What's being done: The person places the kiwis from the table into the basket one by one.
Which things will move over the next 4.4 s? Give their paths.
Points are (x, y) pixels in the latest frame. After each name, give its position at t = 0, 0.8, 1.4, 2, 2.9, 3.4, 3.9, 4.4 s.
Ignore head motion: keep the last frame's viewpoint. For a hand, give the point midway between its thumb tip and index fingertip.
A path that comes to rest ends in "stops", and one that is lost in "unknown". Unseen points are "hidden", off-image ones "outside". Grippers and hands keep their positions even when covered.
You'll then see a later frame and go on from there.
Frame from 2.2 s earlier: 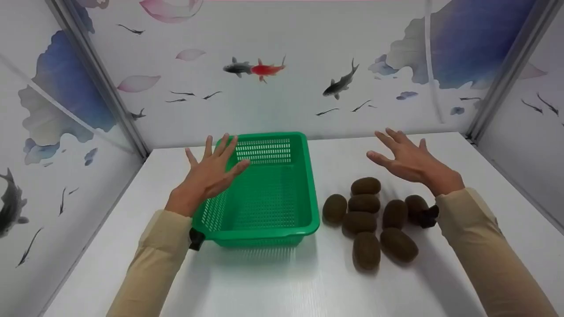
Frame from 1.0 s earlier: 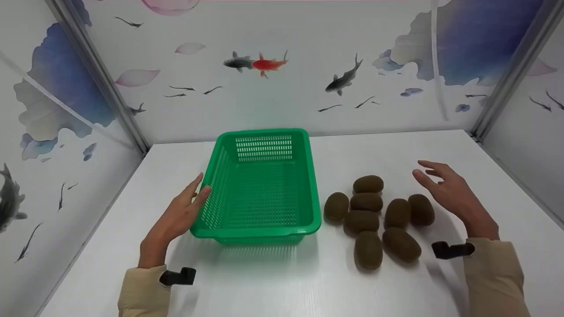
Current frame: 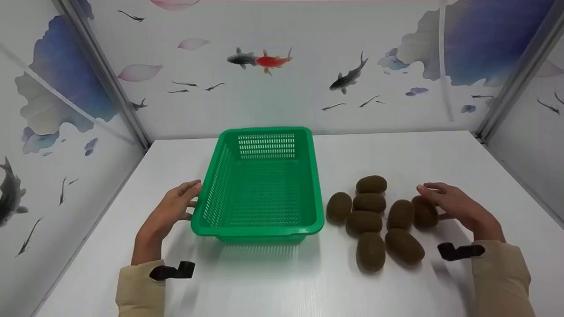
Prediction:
brown kiwi: (425, 212) (425, 213) (425, 211) (425, 199) (402, 183) (392, 180) (373, 171) (353, 161)
right hand: (422, 188) (418, 202) (422, 204) (425, 192) (405, 176) (394, 174) (375, 164) (357, 155)

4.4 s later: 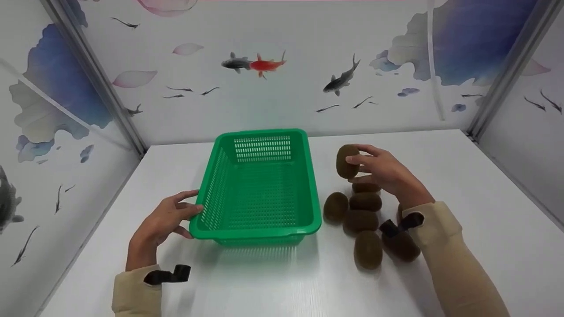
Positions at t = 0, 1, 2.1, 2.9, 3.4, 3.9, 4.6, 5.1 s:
brown kiwi: (348, 161) (310, 156) (284, 149) (276, 162) (280, 165) (264, 166) (242, 168) (242, 168)
right hand: (352, 155) (315, 149) (286, 142) (277, 156) (279, 161) unknown

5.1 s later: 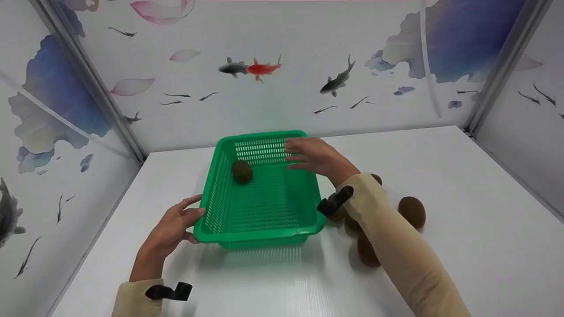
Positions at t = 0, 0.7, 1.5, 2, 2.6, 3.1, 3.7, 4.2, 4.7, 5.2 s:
right hand: (290, 144) (307, 152) (350, 161) (375, 165) (405, 167) (417, 176) (413, 193) (409, 201) (408, 205) (408, 195)

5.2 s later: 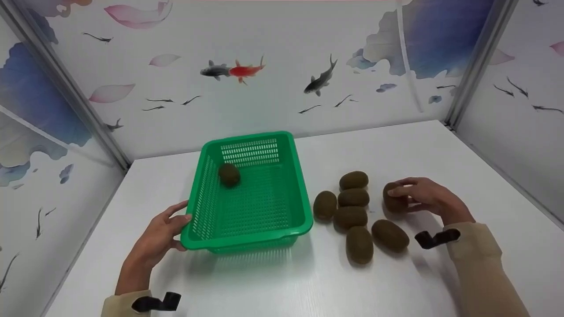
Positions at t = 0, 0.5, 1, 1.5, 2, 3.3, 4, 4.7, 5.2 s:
brown kiwi: (395, 197) (385, 191) (380, 185) (371, 182) (363, 178) (331, 163) (307, 155) (285, 155) (276, 154)
right hand: (393, 190) (386, 184) (380, 179) (372, 175) (366, 171) (337, 159) (311, 152) (290, 148) (282, 144)

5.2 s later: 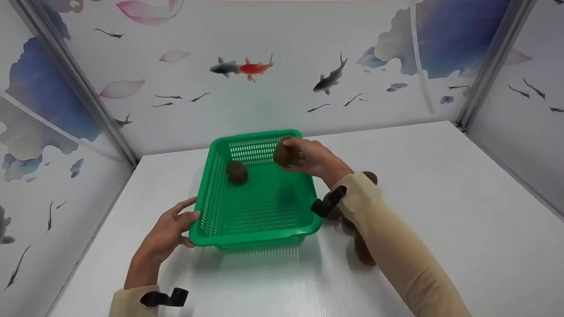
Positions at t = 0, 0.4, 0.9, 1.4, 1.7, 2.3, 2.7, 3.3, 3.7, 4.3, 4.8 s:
brown kiwi: (285, 152) (278, 152) (274, 160) (272, 165) (270, 167) (257, 174) stops
right hand: (291, 143) (282, 142) (277, 151) (276, 157) (276, 160) (277, 159) (275, 158) (288, 158) (306, 164) (332, 176) (357, 188)

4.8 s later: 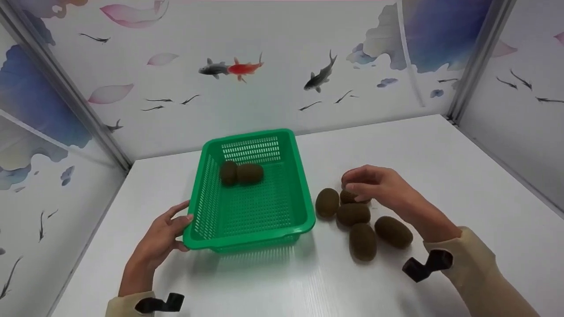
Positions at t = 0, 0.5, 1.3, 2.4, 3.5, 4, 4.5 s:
brown kiwi: (394, 232) (394, 232) (394, 232) (396, 228) (381, 210) (373, 200) (351, 187)
right hand: (349, 184) (374, 197) (384, 208) (386, 224) (379, 201) (373, 190) (353, 178)

